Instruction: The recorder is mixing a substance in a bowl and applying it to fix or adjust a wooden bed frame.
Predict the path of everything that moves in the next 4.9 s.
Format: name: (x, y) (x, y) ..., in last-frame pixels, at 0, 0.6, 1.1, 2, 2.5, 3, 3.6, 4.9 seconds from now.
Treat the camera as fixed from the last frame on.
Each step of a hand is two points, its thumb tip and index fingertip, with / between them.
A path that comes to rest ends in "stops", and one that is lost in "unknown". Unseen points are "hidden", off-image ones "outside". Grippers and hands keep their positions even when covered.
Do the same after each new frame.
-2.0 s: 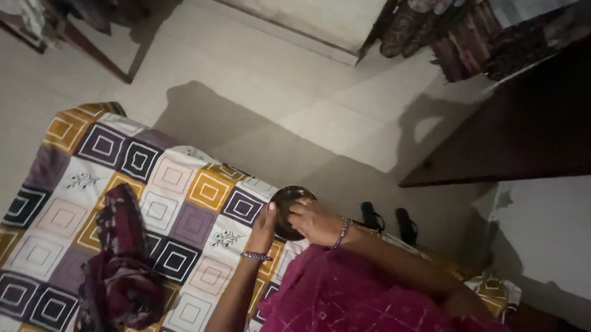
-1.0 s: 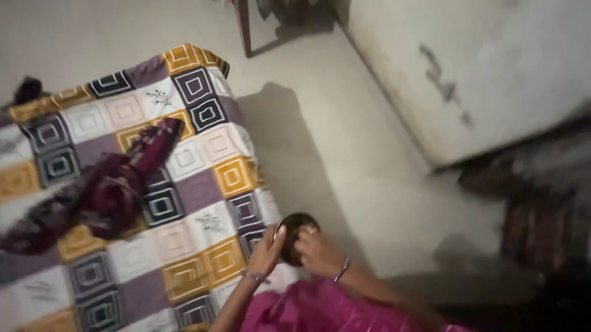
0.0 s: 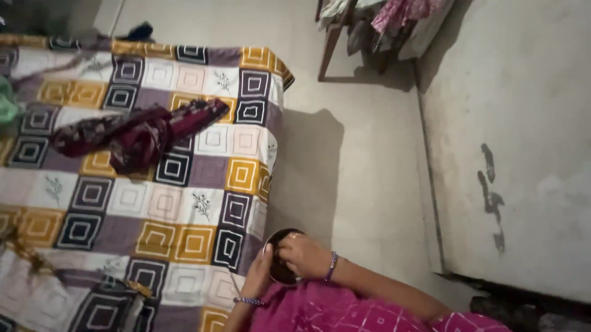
small steel bowl: (287, 255) (275, 306) outside outside outside outside outside outside
left hand: (267, 248)/(274, 246) (253, 313)/(259, 304) outside outside outside outside outside outside
right hand: (288, 267)/(284, 260) (275, 321)/(262, 314) outside outside outside outside outside outside

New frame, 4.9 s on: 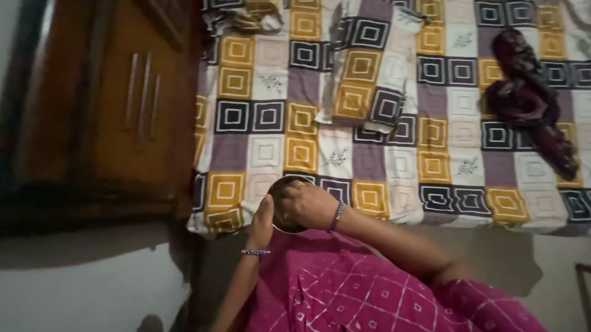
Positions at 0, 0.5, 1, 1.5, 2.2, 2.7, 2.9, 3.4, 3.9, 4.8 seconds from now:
small steel bowl: (294, 203) (316, 195) (295, 186) (307, 189) (395, 208) (500, 275) (527, 293) outside outside outside
left hand: (269, 200)/(272, 195) (296, 183)/(300, 194) (285, 167)/(288, 178) (300, 168)/(304, 175) (382, 197)/(382, 188) (503, 253)/(486, 254) (527, 270)/(506, 270) outside outside outside
right hand: (285, 217)/(283, 205) (318, 205)/(313, 194) (295, 193)/(293, 183) (299, 193)/(304, 174) (407, 211)/(410, 190) (512, 269)/(516, 264) (547, 288)/(550, 289) outside outside outside

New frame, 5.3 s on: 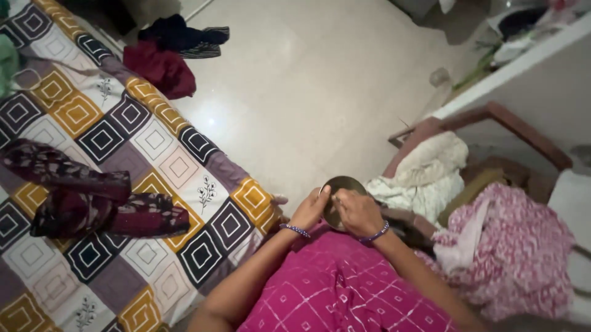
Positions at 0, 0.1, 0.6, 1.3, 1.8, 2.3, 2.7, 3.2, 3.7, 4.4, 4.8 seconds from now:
small steel bowl: (343, 202) (346, 184) (363, 102) (328, 18) outside outside outside (309, 26) (294, 75) (280, 66) (258, 62)
left hand: (328, 189)/(330, 198) (329, 171)/(329, 180) (343, 97)/(347, 113) (310, 19)/(315, 37) outside outside/(287, 9) (299, 17)/(298, 32) (298, 49)/(294, 58) (297, 128)/(294, 129) (294, 152)/(290, 168) (277, 154)/(278, 169)
right hand: (336, 199)/(339, 199) (337, 181)/(343, 184) (356, 104)/(363, 109) (323, 21)/(332, 22) outside outside outside (340, 15)/(335, 13) (320, 80)/(318, 78) (303, 77)/(303, 70) (282, 70)/(281, 65)

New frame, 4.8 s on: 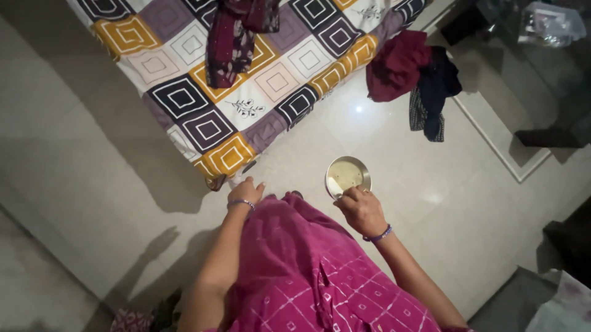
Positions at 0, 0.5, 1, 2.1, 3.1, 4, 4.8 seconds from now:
small steel bowl: (348, 179) (332, 164) (306, 140) (304, 155) (297, 156) (343, 142) (458, 95)
square-patterned bedsheet: (235, 69) (235, 69) (235, 69) (205, 33) (190, 17) outside outside
left hand: (263, 184)/(251, 182) (251, 173)/(239, 167) (240, 174)/(236, 163) (253, 160)/(239, 149) (215, 140)/(206, 114) (247, 143)/(241, 131) (337, 108)/(326, 98)
right hand: (337, 205)/(342, 205) (321, 187)/(321, 185) (289, 164)/(293, 158) (286, 176)/(288, 172) (275, 174)/(282, 177) (320, 158)/(326, 158) (433, 110)/(441, 112)

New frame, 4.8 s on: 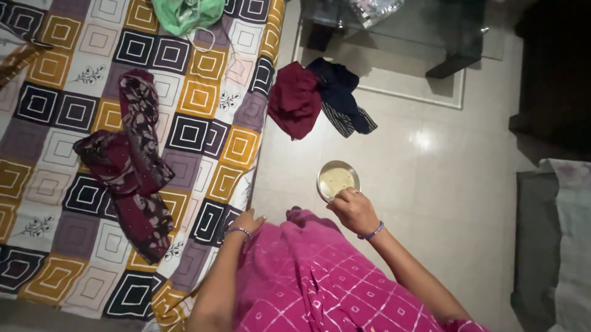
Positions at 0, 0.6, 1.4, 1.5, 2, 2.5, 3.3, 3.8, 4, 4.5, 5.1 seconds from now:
small steel bowl: (338, 182) (315, 104) (299, 63) (299, 64) (289, 61) (281, 54) (280, 65) (271, 105) (278, 120) (284, 120) (289, 71)
square-patterned bedsheet: (125, 157) (125, 157) (172, 66) (176, 65) (167, 70) (133, 58) (139, 118) (138, 160) (140, 166) (128, 152) (119, 75)
left hand: (265, 217)/(252, 210) (253, 140)/(243, 140) (260, 99)/(249, 105) (260, 101)/(251, 107) (255, 100)/(250, 108) (203, 66)/(204, 71) (231, 162)/(221, 165) (241, 171)/(231, 179) (244, 181)/(236, 185) (195, 186)/(191, 191) (234, 155)/(228, 155)
right hand: (328, 208)/(335, 207) (306, 128)/(312, 125) (297, 79)/(292, 73) (297, 80)/(292, 75) (287, 76)/(282, 71) (281, 73)/(277, 69) (279, 87)/(276, 82) (275, 124)/(272, 121) (282, 139)/(279, 136) (288, 141)/(286, 138) (285, 98)/(287, 90)

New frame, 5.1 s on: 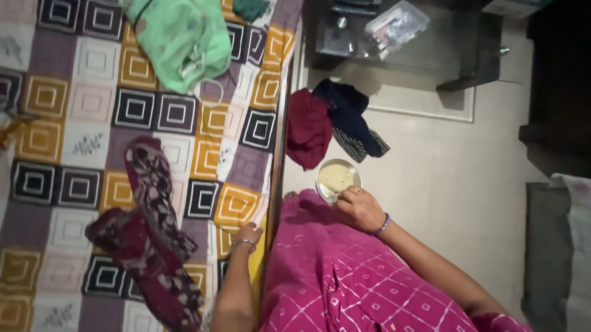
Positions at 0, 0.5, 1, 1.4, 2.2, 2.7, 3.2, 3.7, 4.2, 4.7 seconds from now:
small steel bowl: (338, 182) (356, 147) (376, 91) (408, 66) (441, 63) (445, 63) (446, 44) outside outside outside
square-patterned bedsheet: (129, 161) (154, 91) stops
left hand: (263, 229)/(254, 225) (255, 188)/(249, 188) (275, 171)/(268, 177) (301, 139)/(290, 140) (311, 121)/(299, 120) (307, 116)/(295, 114) (308, 100)/(297, 101) (297, 40)/(292, 44) outside outside
right hand: (335, 213)/(339, 207) (347, 176)/(348, 173) (367, 120)/(372, 116) (399, 92)/(403, 88) (430, 87)/(434, 83) (428, 88)/(437, 85) (428, 68)/(435, 64) (397, 13)/(403, 7) outside outside

